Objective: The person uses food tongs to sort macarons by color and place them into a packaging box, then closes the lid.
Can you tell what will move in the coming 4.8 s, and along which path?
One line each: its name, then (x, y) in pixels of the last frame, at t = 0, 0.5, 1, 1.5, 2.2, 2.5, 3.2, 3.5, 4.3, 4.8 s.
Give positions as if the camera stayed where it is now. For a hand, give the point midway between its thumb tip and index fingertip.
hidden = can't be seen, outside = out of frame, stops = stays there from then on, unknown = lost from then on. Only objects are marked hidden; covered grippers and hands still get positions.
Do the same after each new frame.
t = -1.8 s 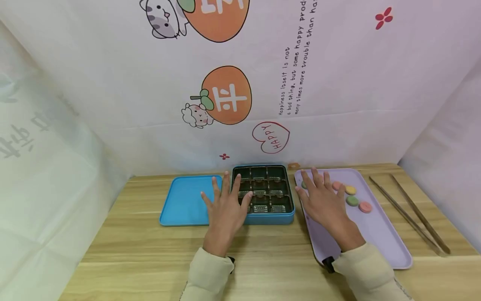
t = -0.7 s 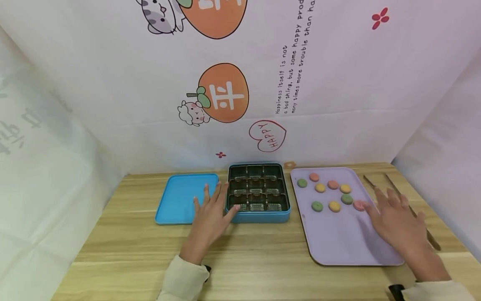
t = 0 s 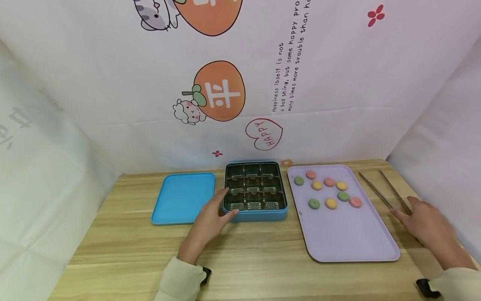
metal food tongs: (398, 206) (395, 205) (395, 204) (397, 205) (384, 211) (375, 217) (366, 215) (363, 214) (347, 203) (289, 202)
green macaron: (343, 196) (343, 196) (343, 196) (343, 196) (343, 196) (343, 196) (343, 196) (341, 196) (326, 184) (269, 186)
right hand: (404, 203) (403, 204) (403, 204) (409, 207) (401, 217) (394, 223) (384, 222) (381, 220) (364, 215) (308, 213)

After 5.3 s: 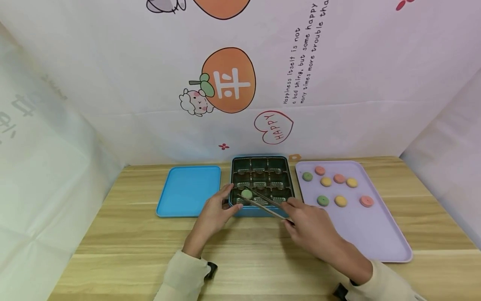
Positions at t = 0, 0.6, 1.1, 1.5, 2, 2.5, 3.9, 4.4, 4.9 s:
metal food tongs: (272, 208) (268, 207) (267, 206) (275, 209) (308, 207) (345, 211) (350, 219) (348, 215) (338, 208)
green macaron: (322, 201) (322, 201) (322, 201) (322, 201) (322, 201) (322, 201) (323, 200) (320, 196) (306, 185)
right hand: (286, 215) (283, 215) (282, 215) (287, 214) (318, 215) (356, 222) (365, 228) (363, 225) (349, 217)

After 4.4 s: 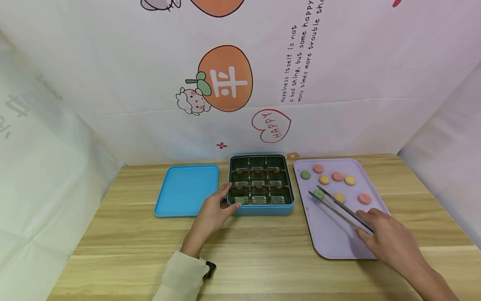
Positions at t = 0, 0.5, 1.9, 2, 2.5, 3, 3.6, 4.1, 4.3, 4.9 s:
metal food tongs: (346, 213) (336, 206) (268, 193) (266, 192) (261, 189) (261, 189) (260, 188) (265, 187) (274, 185) (312, 180)
green macaron: (319, 194) (304, 184) (246, 180) (244, 179) (241, 178) (241, 177) (239, 185) stops
right hand: (361, 223) (347, 215) (284, 198) (282, 197) (276, 194) (275, 192) (275, 192) (281, 192) (289, 190) (322, 189)

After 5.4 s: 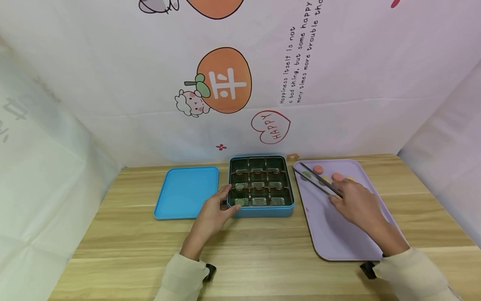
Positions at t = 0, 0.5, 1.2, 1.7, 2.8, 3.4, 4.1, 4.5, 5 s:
metal food tongs: (324, 184) (325, 185) (325, 187) (325, 187) (324, 183) (315, 182) (280, 186) (267, 182) (262, 179)
green macaron: (306, 176) (306, 176) (306, 176) (305, 174) (300, 166) (289, 164) (258, 172) (246, 169) (241, 167)
right hand: (338, 198) (341, 200) (341, 201) (341, 202) (339, 197) (327, 192) (295, 192) (283, 186) (277, 183)

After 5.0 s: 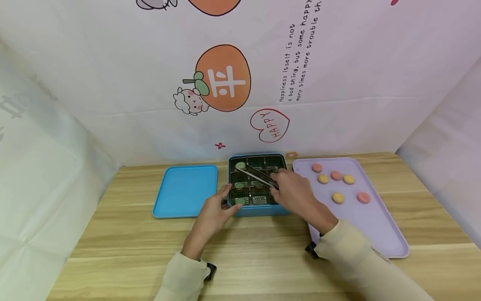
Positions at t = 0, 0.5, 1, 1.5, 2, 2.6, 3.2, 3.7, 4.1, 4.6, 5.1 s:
metal food tongs: (261, 177) (260, 176) (259, 175) (259, 174) (264, 176) (280, 180) (313, 182) (337, 189) (349, 192) (356, 191) (354, 189)
right hand: (276, 182) (273, 179) (272, 179) (273, 180) (278, 182) (294, 187) (326, 195) (350, 201) (363, 202) (370, 203) (368, 205)

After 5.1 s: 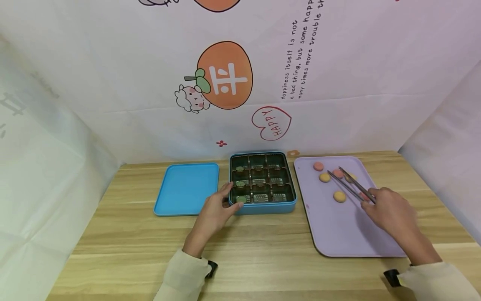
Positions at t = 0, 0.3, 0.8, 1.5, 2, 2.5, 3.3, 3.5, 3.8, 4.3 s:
metal food tongs: (356, 188) (355, 189) (357, 187) (350, 186) (328, 189) (302, 203) (295, 206) (296, 207) (306, 204) (334, 201)
pink macaron: (338, 173) (337, 173) (337, 170) (326, 165) (301, 167) (276, 183) (283, 198) stops
right hand: (370, 203) (371, 204) (372, 203) (363, 201) (341, 200) (317, 212) (311, 215) (312, 216) (321, 214) (347, 210)

